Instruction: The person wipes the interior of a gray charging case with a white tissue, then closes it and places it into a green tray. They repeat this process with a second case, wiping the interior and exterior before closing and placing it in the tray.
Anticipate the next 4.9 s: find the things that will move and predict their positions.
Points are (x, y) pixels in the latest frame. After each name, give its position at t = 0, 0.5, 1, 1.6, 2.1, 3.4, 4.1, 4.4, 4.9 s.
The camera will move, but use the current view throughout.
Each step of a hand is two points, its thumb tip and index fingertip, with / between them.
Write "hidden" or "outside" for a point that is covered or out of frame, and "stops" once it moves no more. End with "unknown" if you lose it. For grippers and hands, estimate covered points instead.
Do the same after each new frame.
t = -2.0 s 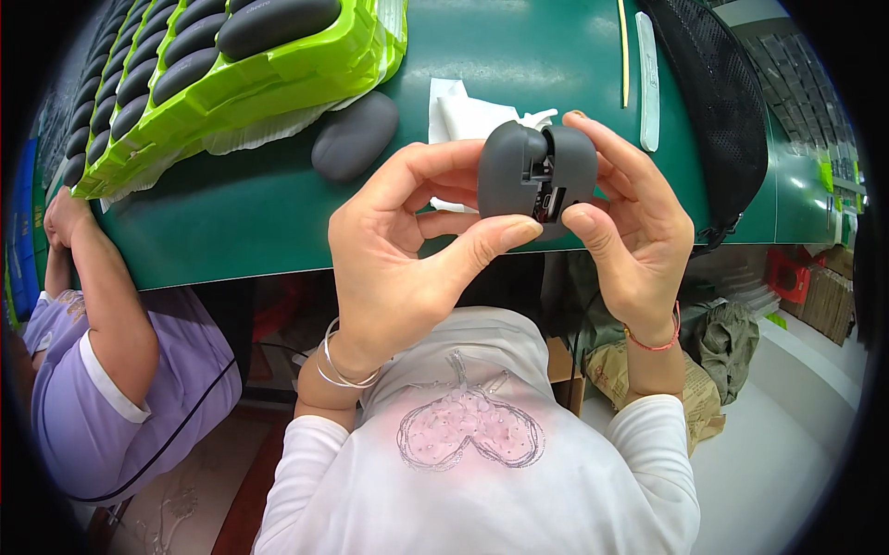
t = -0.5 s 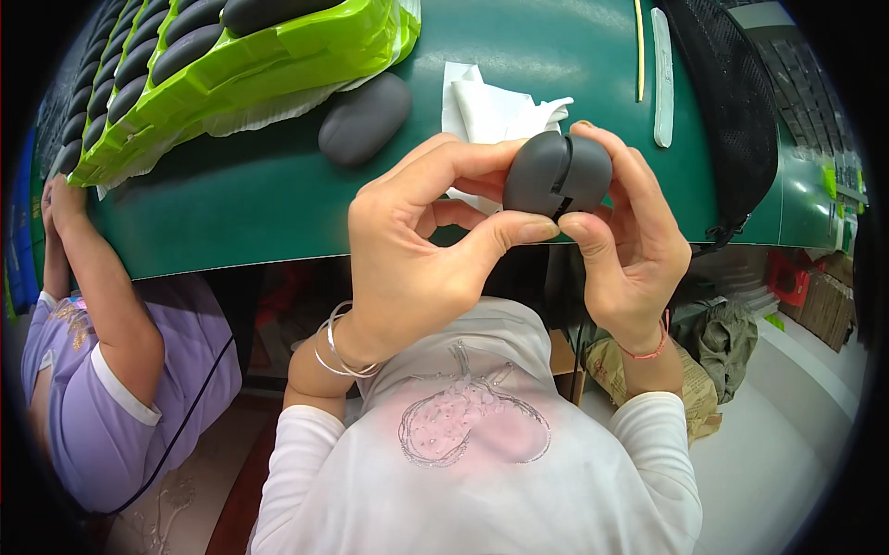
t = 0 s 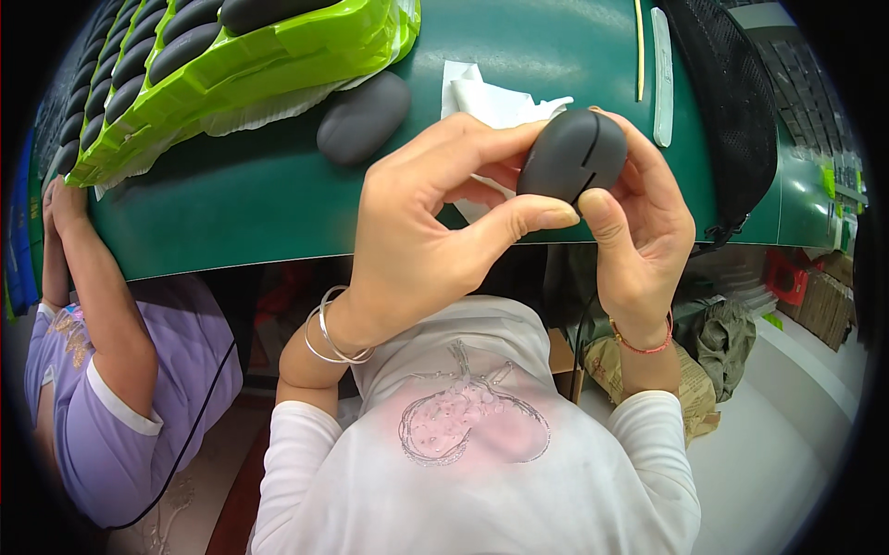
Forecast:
gray earbud charging case: (572, 158) (566, 162) (550, 207) (494, 315) (467, 407) (460, 327) (462, 314) (457, 318) (473, 332)
left hand: (542, 214)/(532, 126) (499, 193)/(511, 134) (502, 233)/(506, 143) (490, 342)/(476, 275) (472, 417)/(454, 368) (464, 358)/(438, 313) (465, 343)/(439, 293) (473, 348)/(448, 291) (464, 362)/(443, 308)
right hand: (578, 189)/(594, 111) (585, 187)/(578, 128) (563, 260)/(575, 127) (498, 369)/(489, 264) (481, 447)/(462, 369) (470, 354)/(460, 289) (472, 335)/(467, 265) (449, 369)/(450, 267) (512, 280)/(466, 290)

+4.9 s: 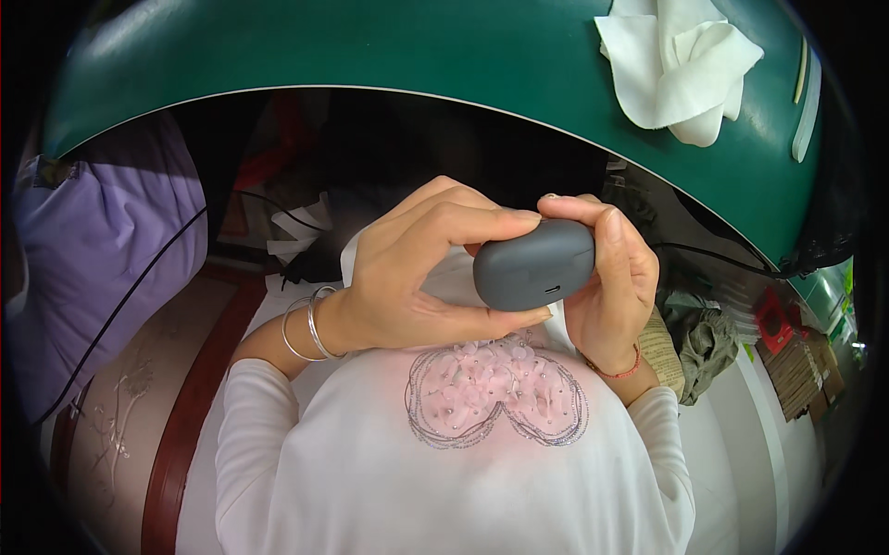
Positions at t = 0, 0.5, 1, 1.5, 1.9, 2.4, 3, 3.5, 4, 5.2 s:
gray earbud charging case: (535, 265) (556, 225) (537, 229) (539, 225) (536, 212) (486, 209) (518, 250) (537, 264) (542, 260) (535, 225)
left hand: (498, 295)/(509, 222) (529, 241)/(575, 184) (505, 241)/(513, 170) (439, 193)/(474, 179) (466, 209)/(497, 209) (443, 224)/(457, 200) (436, 255)/(452, 244) (450, 264)/(461, 249) (443, 264)/(451, 245) (456, 223)/(458, 235)
right hand: (610, 215)/(544, 205) (549, 256)/(522, 194) (528, 267)/(533, 207) (551, 269)/(527, 216) (518, 264)/(534, 196) (515, 209)/(485, 191) (580, 285)/(497, 225) (588, 322)/(514, 235) (583, 293)/(523, 225) (546, 270)/(520, 220)

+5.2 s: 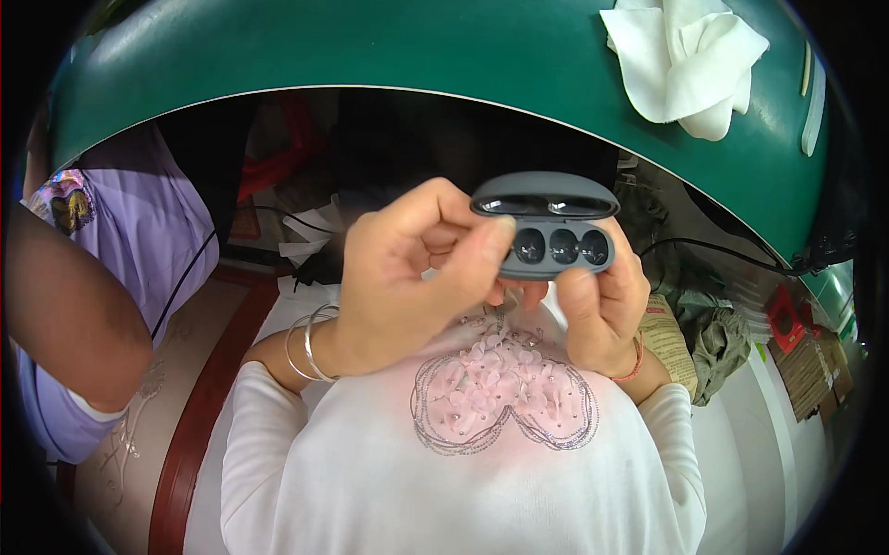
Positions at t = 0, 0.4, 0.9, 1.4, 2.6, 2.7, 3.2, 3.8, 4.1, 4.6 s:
gray earbud charging case: (547, 225) (549, 226) (565, 247) (710, 242) (767, 208) (785, 221) (766, 221) (750, 218) (752, 215) (744, 213)
white tissue: (683, 64) (683, 64) (683, 64) (683, 64) (674, 119) (661, 90) (685, 135) (661, 126) (655, 123) (649, 118)
left hand: (467, 223)/(469, 235) (489, 265)/(481, 234) (506, 323)/(489, 241) (650, 221)/(679, 147) (624, 96)/(679, 95) (622, 54)/(660, 35) (636, 80)/outside (657, 219)/(701, 237) (649, 196)/(717, 222) (643, 183)/(715, 222)
right hand: (559, 271)/(532, 220) (632, 251)/(527, 215) (569, 320)/(560, 232) (674, 307)/(700, 198) (744, 244)/(761, 189) (750, 257)/(781, 183) (721, 274)/(767, 191) (710, 230)/(761, 183) stops

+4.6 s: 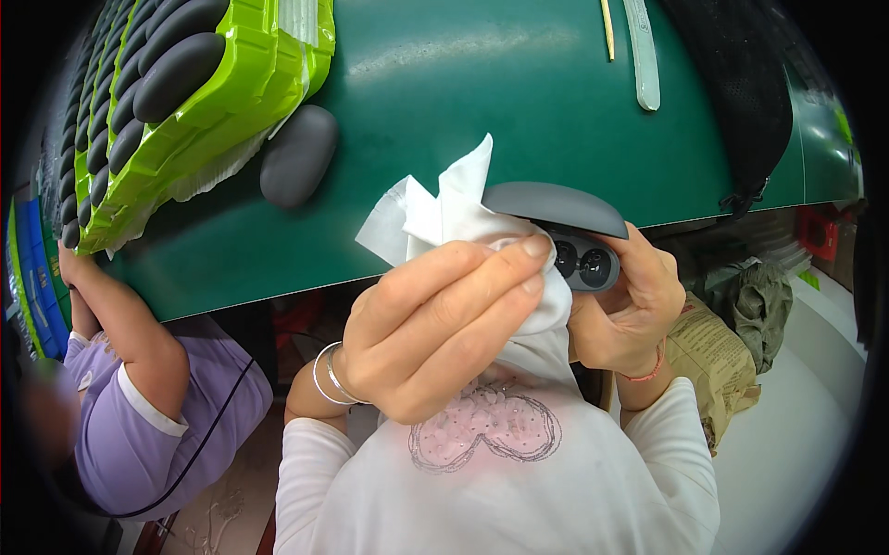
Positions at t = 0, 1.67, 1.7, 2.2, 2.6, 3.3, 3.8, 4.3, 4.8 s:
gray earbud charging case: (571, 236) (536, 271) (536, 272) (533, 261) (532, 264) (535, 252) (550, 224) (577, 215) (596, 212)
white tissue: (458, 222) (436, 243) (436, 244) (444, 245) (448, 259) (444, 233) (401, 226) (494, 226) (441, 157)
left hand: (465, 274)/(507, 278) (466, 319)/(488, 308) (467, 319)/(489, 308) (436, 279)/(474, 259) (424, 313)/(475, 270) (429, 290)/(482, 261) (337, 216)/(326, 190) (457, 258)/(492, 246) (490, 253)/(459, 120)
right hand: (546, 271)/(558, 209) (509, 315)/(515, 251) (509, 315)/(515, 252) (521, 307)/(514, 240) (519, 306)/(509, 243) (536, 291)/(527, 233) (531, 289)/(540, 205) (547, 259)/(562, 211) (585, 275)/(593, 174)

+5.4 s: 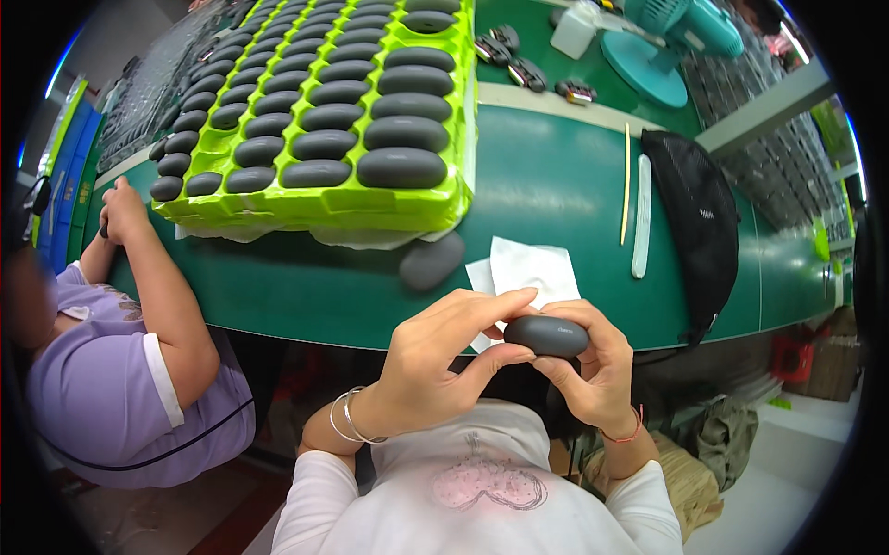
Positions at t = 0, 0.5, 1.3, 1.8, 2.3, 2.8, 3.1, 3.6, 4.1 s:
gray earbud charging case: (546, 336) (462, 14) (419, 39) (419, 39) (419, 39) (419, 39) (419, 39) hidden hidden
gray earbud charging case: (428, 21) (428, 21) (431, 23) (438, 2) (534, 162) (521, 204) (524, 214) stops
left hand: (523, 348)/(533, 284) (348, 286)/(347, 272) (322, 274)/(325, 261) (326, 276)/(331, 260) (329, 266)/(332, 248) (323, 91)/(329, 67) (295, 158)/(294, 142) (527, 47)/(532, 41) (518, 65)/(509, 58)
right hand: (534, 361)/(546, 315) (473, 33)/(472, 7) (445, 25)/(436, 9) (454, 14)/outside (547, 177)/(533, 147) (537, 222)/(536, 171) (540, 228)/(536, 174) (534, 235)/(534, 199) (525, 236)/(531, 202)

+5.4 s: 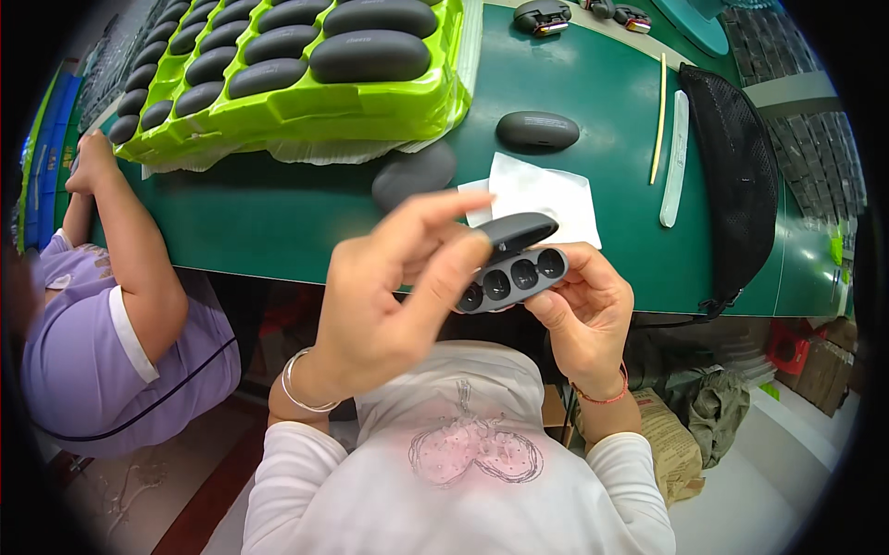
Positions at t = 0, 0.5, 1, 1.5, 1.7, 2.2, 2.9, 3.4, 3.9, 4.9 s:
gray lidded case insert with red circuit board: (511, 264) (496, 312) (482, 345) (478, 339) (479, 336) (476, 337) (477, 357) (476, 350) (480, 345) (473, 346)
left hand: (471, 241)/(469, 193) (427, 318)/(419, 265) (431, 349)/(423, 305) (420, 325)/(422, 303) (419, 326)/(421, 306) (415, 316)/(429, 301) (422, 329)/(437, 320) (410, 315)/(445, 316) (444, 370)/(443, 320) (451, 380)/(454, 312)
right hand: (524, 300)/(530, 259) (510, 357)/(516, 310) (498, 376)/(503, 345) (493, 385)/(503, 343) (500, 378)/(509, 341) (496, 379)/(507, 346) (499, 412)/(518, 365) (501, 394)/(517, 354) (490, 377)/(505, 342) (503, 363)/(502, 335)

